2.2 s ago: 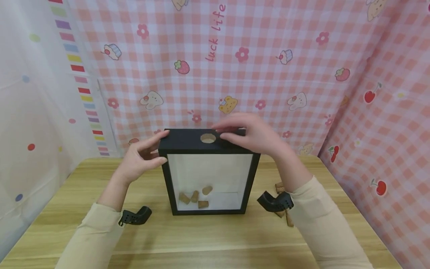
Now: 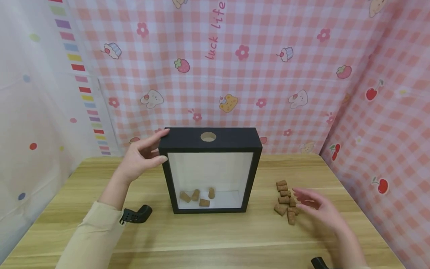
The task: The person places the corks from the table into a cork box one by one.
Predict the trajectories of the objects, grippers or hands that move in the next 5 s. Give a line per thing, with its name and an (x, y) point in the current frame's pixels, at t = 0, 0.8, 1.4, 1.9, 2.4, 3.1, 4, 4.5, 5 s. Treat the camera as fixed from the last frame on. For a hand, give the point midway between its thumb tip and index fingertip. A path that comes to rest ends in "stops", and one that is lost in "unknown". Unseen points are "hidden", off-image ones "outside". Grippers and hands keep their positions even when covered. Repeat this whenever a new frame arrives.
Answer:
brown cork: (294, 211) (294, 211) (294, 211) (293, 210) (293, 210) (300, 209) (299, 191) (289, 171) (280, 147)
right hand: (290, 194) (291, 206) (290, 208) (289, 207) (289, 207) (296, 205) (297, 188) (289, 170) (281, 146)

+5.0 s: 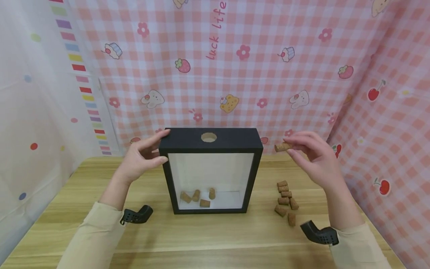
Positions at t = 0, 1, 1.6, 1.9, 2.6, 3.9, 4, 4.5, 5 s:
brown cork: (282, 147) (219, 128) (210, 137) (192, 191) stops
right hand: (282, 146) (219, 127) (209, 131) (219, 131) (271, 155) (289, 205) (290, 207) (289, 212) (287, 215)

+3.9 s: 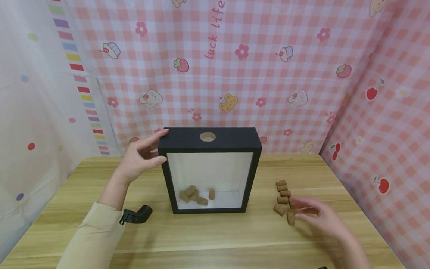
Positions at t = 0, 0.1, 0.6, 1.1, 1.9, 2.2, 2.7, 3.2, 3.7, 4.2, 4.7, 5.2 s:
brown cork: (291, 218) (291, 218) (291, 218) (292, 219) (294, 221) (295, 216) (294, 197) (285, 171) (279, 140) (253, 128) (222, 129) (209, 132)
right hand: (288, 204) (288, 206) (288, 211) (286, 214) (288, 216) (290, 212) (289, 194) (282, 168) (277, 140) (252, 127) (219, 127) (208, 128)

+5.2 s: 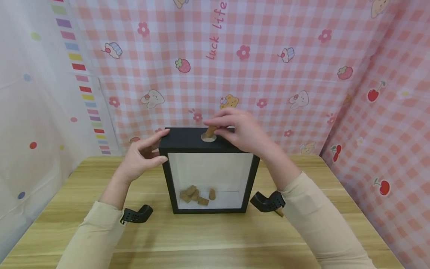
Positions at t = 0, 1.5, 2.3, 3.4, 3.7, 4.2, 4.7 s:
brown cork: (210, 132) (184, 201) stops
right hand: (209, 129) (272, 146) (290, 180) (277, 204) (275, 207) (272, 209) (270, 211)

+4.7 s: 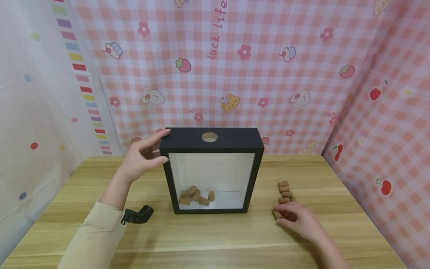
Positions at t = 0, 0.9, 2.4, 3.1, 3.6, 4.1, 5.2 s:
brown cork: (277, 214) (276, 203) (234, 128) (211, 135) (186, 192) stops
right hand: (271, 211) (272, 200) (235, 128) (210, 131) (210, 134) (229, 130) (287, 167)

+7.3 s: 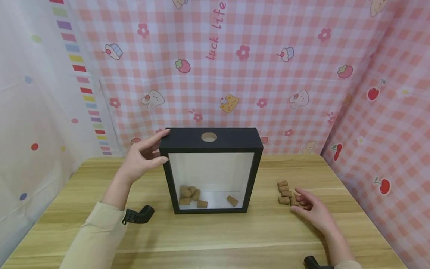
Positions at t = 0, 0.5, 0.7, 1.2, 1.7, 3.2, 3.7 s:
brown cork: (294, 201) (294, 201) (295, 200) (298, 201) (302, 192) (255, 131) (230, 129)
right hand: (288, 195) (286, 196) (287, 196) (292, 195) (295, 187) (254, 131) (229, 130)

